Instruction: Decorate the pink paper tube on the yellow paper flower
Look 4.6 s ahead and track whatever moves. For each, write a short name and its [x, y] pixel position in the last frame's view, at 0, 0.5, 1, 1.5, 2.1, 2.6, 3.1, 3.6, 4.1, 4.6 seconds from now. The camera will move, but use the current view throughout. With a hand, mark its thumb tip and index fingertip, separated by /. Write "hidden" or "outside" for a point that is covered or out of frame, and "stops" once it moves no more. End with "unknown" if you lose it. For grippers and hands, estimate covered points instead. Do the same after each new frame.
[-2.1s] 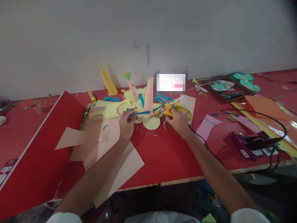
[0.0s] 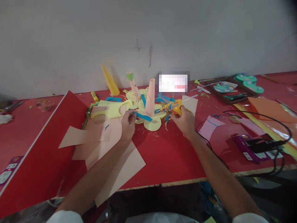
blue paper strip: [144, 117] [151, 125] [151, 126] [154, 125] [155, 127] [155, 127] [154, 125] [154, 125] stops
left hand: [137, 113]/[137, 113] [145, 119]/[146, 118] [150, 118]/[152, 119] [150, 118]/[152, 117] [154, 126]/[152, 121] [155, 127]/[152, 119] [157, 131]/[155, 125] [157, 132]/[151, 126] [158, 132]/[157, 125] [157, 130]/[154, 126]

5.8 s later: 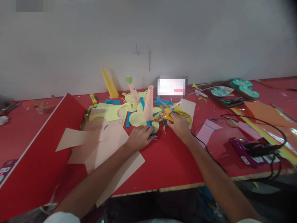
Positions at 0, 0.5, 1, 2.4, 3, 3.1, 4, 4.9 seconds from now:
yellow hot glue gun: [166, 115] [167, 114] [169, 113] [165, 115] [165, 115] [165, 115] [174, 111] [186, 106]
left hand: [155, 136]/[152, 129] [156, 137]/[154, 128] [154, 133]/[151, 126] [153, 134]/[153, 131] [153, 134]/[153, 132] [153, 134]/[152, 131] [153, 134]/[153, 131] [153, 103]/[152, 95]
right hand: [170, 120]/[168, 118] [170, 119]/[170, 118] [168, 119]/[171, 116] [165, 119]/[168, 117] [167, 120]/[167, 117] [167, 119]/[168, 117] [171, 115]/[175, 115] [181, 109]/[186, 113]

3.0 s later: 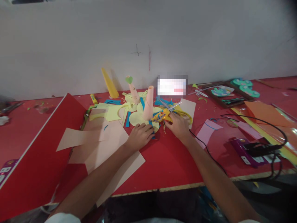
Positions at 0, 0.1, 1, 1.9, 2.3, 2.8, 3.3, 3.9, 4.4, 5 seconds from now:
yellow hot glue gun: [165, 115] [165, 115] [174, 110] [187, 106] [188, 105] [186, 106] [169, 113] [166, 115] stops
pink paper tube on yellow paper flower: [148, 113] [148, 113] [148, 113] [147, 110] [144, 107] [151, 110] stops
blue paper strip: [151, 126] [151, 126] [151, 126] [152, 128] [160, 121] [167, 119] hidden hidden hidden hidden
blue paper strip: [128, 120] [128, 120] [128, 120] [128, 120] [128, 120] [128, 120] [128, 116] [127, 117] [126, 118] [124, 112]
left hand: [153, 134]/[153, 131] [154, 134]/[153, 131] [153, 134]/[153, 131] [153, 103]/[152, 95] [150, 97]/[144, 90] [154, 106]/[148, 98] [130, 118]/[124, 120] [129, 120]/[124, 120] [126, 119]/[121, 119] [122, 117]/[120, 117]
right hand: [167, 120]/[168, 117] [167, 119]/[168, 117] [171, 115]/[175, 115] [181, 108]/[186, 113] [183, 107]/[188, 113] [179, 110]/[183, 112] [168, 119]/[171, 116] [169, 120]/[169, 118] [170, 120]/[168, 118] [164, 120]/[168, 117]

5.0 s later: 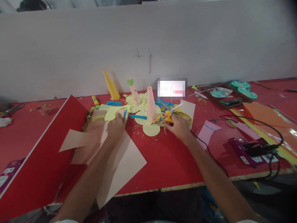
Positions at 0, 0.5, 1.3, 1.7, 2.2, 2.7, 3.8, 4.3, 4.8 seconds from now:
yellow hot glue gun: [166, 116] [166, 116] [166, 116] [166, 117] [170, 115] stops
blue paper strip: [125, 113] [122, 109] [140, 118] [147, 127] [150, 129] [150, 131] stops
left hand: [124, 118]/[121, 118] [121, 114]/[120, 115] [137, 121]/[137, 122] [146, 127]/[147, 127] [148, 130]/[149, 129] [149, 131]/[151, 129] [151, 133]/[151, 125] stops
right hand: [164, 121]/[169, 118] [166, 121]/[169, 117] [170, 122]/[168, 120] [169, 122]/[168, 119] [169, 119]/[173, 117] stops

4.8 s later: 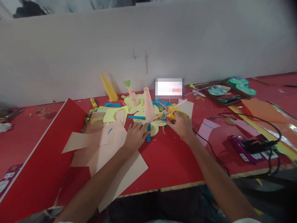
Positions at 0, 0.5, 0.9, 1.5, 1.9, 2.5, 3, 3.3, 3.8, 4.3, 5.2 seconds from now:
yellow hot glue gun: [170, 113] [169, 114] [165, 116] [164, 116] [164, 116] [164, 116] [168, 115] stops
left hand: [149, 132]/[148, 124] [150, 133]/[149, 130] [149, 133]/[149, 130] [149, 133]/[149, 127] [149, 133]/[149, 127] [149, 133]/[150, 127] [149, 133]/[150, 127] [148, 133]/[149, 126] [148, 132]/[149, 126] [148, 133]/[150, 123] [147, 130]/[144, 134]
right hand: [168, 119]/[172, 117] [167, 119]/[172, 117] [166, 121]/[167, 119] [167, 122]/[166, 120] [168, 122]/[166, 120] [163, 121]/[168, 119] [166, 120]/[171, 117] stops

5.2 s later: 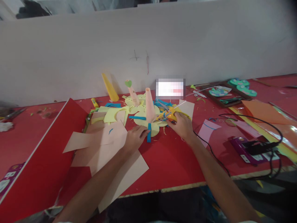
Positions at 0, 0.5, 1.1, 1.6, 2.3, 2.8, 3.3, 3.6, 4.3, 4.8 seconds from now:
yellow hot glue gun: [171, 115] [171, 114] [171, 114] [171, 114] [169, 115] [173, 114] [173, 114] [175, 113] [183, 111] [184, 111]
left hand: [148, 130]/[145, 135] [150, 133]/[149, 131] [151, 134]/[151, 131] [147, 130]/[149, 130] [149, 133]/[148, 131] [149, 134]/[148, 130] [151, 139]/[149, 130] [152, 141]/[149, 130] [154, 106]/[149, 90] [148, 109]/[143, 100]
right hand: [167, 119]/[172, 117] [168, 119]/[173, 118] [167, 119]/[173, 118] [168, 119]/[173, 118] [165, 120]/[170, 119] [166, 120]/[171, 119] [167, 120]/[172, 118] [169, 118]/[174, 117] [175, 114]/[181, 116] [175, 114]/[182, 116]

